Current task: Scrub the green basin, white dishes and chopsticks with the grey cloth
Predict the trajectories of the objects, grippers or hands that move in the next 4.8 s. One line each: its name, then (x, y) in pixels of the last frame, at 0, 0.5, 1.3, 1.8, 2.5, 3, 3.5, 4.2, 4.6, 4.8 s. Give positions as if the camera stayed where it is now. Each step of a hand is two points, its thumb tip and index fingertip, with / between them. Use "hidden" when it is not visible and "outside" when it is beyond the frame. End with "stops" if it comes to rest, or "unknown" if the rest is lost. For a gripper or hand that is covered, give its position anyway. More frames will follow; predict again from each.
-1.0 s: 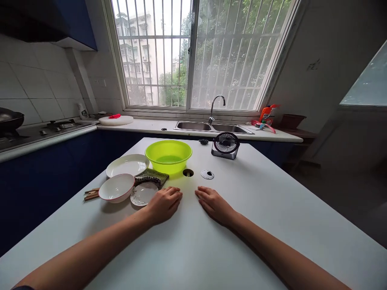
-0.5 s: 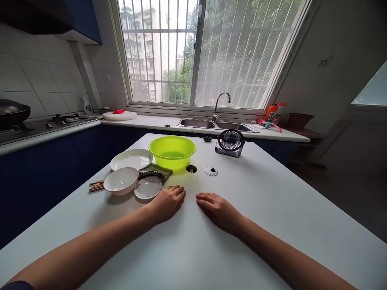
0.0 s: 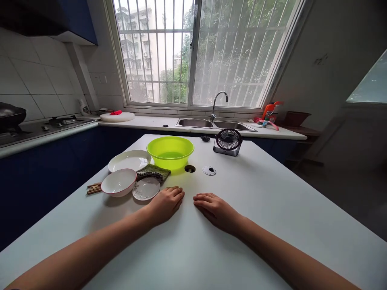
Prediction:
green plastic basin: (171, 152) (171, 152) (171, 152) (171, 152) (171, 152) (176, 152) (181, 152) (202, 159) stops
left hand: (182, 199)/(187, 196) (181, 199)/(186, 194) (180, 186)/(184, 181) (155, 151)/(156, 148) (163, 163)/(169, 158) (158, 160)/(163, 161) (162, 157)/(170, 157) (183, 174)/(193, 174) (183, 178)/(193, 178) (183, 179)/(192, 179)
right hand: (200, 207)/(191, 206) (200, 205)/(190, 204) (205, 194)/(195, 191) (197, 174)/(189, 168) (182, 165)/(175, 156) (188, 161)/(182, 159) (194, 156)/(189, 156) (224, 179)/(216, 173) (224, 181)/(216, 178) (224, 182)/(215, 179)

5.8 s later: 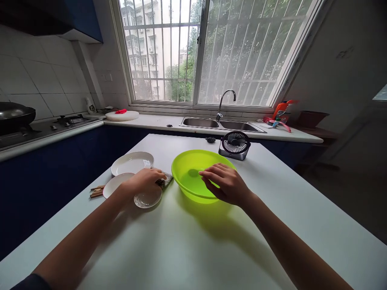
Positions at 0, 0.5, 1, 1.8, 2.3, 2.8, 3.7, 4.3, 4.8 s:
grey cloth: (164, 180) (161, 175) (162, 170) (193, 178) (199, 182) (191, 172) (203, 176) (210, 183) (205, 182)
left hand: (159, 186)/(169, 182) (159, 172)/(162, 173) (161, 153)/(162, 153) (185, 160)/(184, 152) (189, 166)/(184, 157) (182, 156)/(175, 154) (199, 176)/(198, 156) (200, 179)/(194, 154) (196, 172)/(190, 160)
right hand: (206, 180)/(200, 179) (212, 175)/(207, 176) (196, 172)/(194, 160) (207, 159)/(209, 160) (206, 158)/(210, 160) (201, 177)/(200, 163) (202, 168)/(203, 156) (203, 174)/(202, 158) (200, 171)/(200, 147)

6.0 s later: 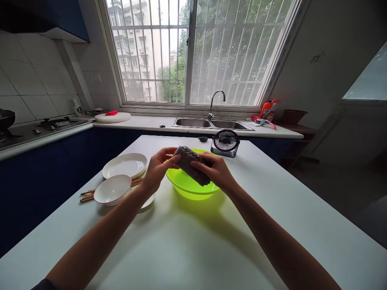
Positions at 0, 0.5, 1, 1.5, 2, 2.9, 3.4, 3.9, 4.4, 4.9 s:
green plastic basin: (197, 174) (196, 173) (194, 172) (194, 171) (192, 171) (187, 174) (188, 175) (190, 174) (197, 173) (201, 172)
grey cloth: (192, 165) (206, 166) (203, 171) (199, 178) (202, 176) (194, 193) (201, 200) (194, 198) (198, 198) (199, 196)
left hand: (181, 156)/(179, 151) (195, 189)/(193, 194) (187, 196)/(177, 195) (181, 199)/(173, 195) (182, 206)/(173, 199) (184, 214)/(173, 207) (185, 214)/(172, 207) (183, 213)/(171, 205) (176, 200)/(170, 192) (183, 199)/(180, 191)
right hand: (191, 162)/(189, 158) (203, 166)/(205, 163) (200, 173)/(202, 169) (200, 182)/(201, 177) (201, 177)/(204, 171) (197, 193)/(196, 197) (192, 192)/(192, 199) (187, 210)/(188, 203) (192, 219)/(191, 204) (194, 211)/(192, 202)

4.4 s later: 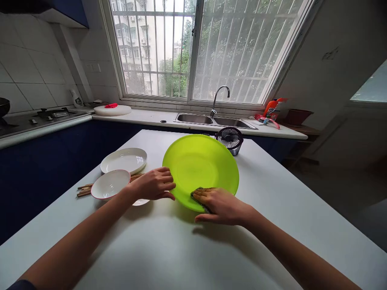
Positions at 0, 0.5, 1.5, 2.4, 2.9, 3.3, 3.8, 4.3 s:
left hand: (177, 200)/(171, 190) (184, 199)/(181, 190) (185, 195)/(174, 189) (188, 196)/(178, 197) (177, 185)/(170, 190) (169, 175)/(163, 182) (191, 194)/(182, 197) (185, 191)/(176, 197)
right hand: (194, 220)/(192, 203) (195, 211)/(193, 201) (192, 217)/(195, 204) (191, 215)/(199, 208) (193, 223)/(198, 209) unknown

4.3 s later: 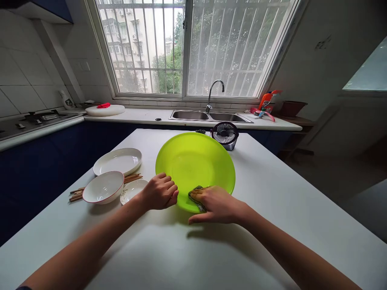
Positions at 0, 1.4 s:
left hand: (178, 190)/(170, 197) (186, 201)/(173, 199)
right hand: (186, 223)/(195, 207) (189, 206)/(187, 202)

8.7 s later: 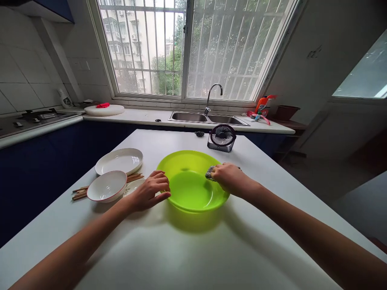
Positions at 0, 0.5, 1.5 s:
grey cloth: (204, 171) (194, 169) (188, 176)
left hand: (171, 196)/(169, 196) (171, 205)/(169, 199) (171, 208)/(169, 201)

